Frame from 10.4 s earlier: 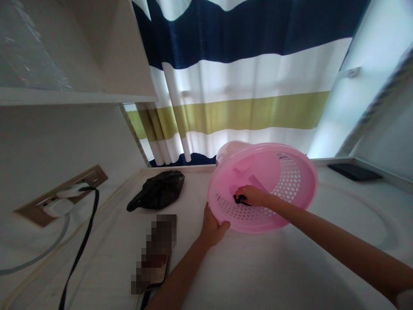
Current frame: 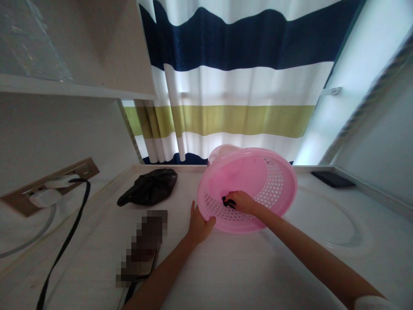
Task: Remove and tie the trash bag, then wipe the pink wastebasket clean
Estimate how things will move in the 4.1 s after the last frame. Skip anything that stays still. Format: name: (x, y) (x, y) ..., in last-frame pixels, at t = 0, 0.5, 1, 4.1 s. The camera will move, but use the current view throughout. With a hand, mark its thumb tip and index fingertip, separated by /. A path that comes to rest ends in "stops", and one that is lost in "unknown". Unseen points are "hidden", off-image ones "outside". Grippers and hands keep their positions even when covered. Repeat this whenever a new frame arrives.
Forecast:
right hand: (229, 204)/(225, 203) (225, 190)/(222, 189) (223, 179)/(221, 179) (234, 198)/(231, 197)

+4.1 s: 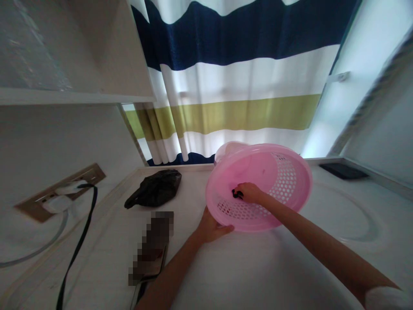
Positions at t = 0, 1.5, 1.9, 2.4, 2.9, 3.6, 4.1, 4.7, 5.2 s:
right hand: (239, 196)/(236, 194) (229, 180)/(227, 178) (228, 179)/(227, 179) (244, 202)/(240, 203) (240, 203)/(237, 201) (232, 178)/(230, 178) (231, 178)/(229, 177) (245, 202)/(241, 201) (241, 199)/(235, 198)

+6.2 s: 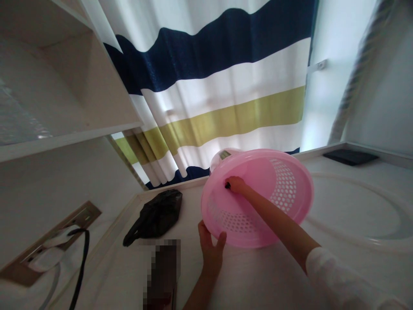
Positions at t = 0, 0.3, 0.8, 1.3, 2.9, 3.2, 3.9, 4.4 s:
left hand: (222, 231)/(210, 221) (236, 237)/(214, 216) (239, 239)/(219, 215) (234, 236)/(222, 219) (242, 235)/(230, 220) (243, 236)/(229, 219) (243, 244)/(234, 222) (240, 243)/(234, 222)
right hand: (229, 186)/(228, 185) (230, 186)/(229, 185) (249, 205)/(245, 205) (248, 204)/(245, 204) (230, 185)/(227, 187) (230, 186)/(228, 187) (238, 204)/(235, 204) (246, 210)/(241, 213)

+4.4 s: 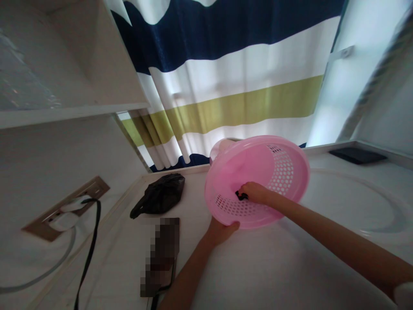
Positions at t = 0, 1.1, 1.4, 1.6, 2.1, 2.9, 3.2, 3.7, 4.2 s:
right hand: (245, 196)/(240, 198) (232, 175)/(228, 174) (232, 175)/(229, 173) (233, 179)/(231, 178) (244, 198)/(241, 198) (239, 179)/(236, 180) (236, 175)/(234, 176) (235, 174)/(234, 174) (245, 188)/(243, 188)

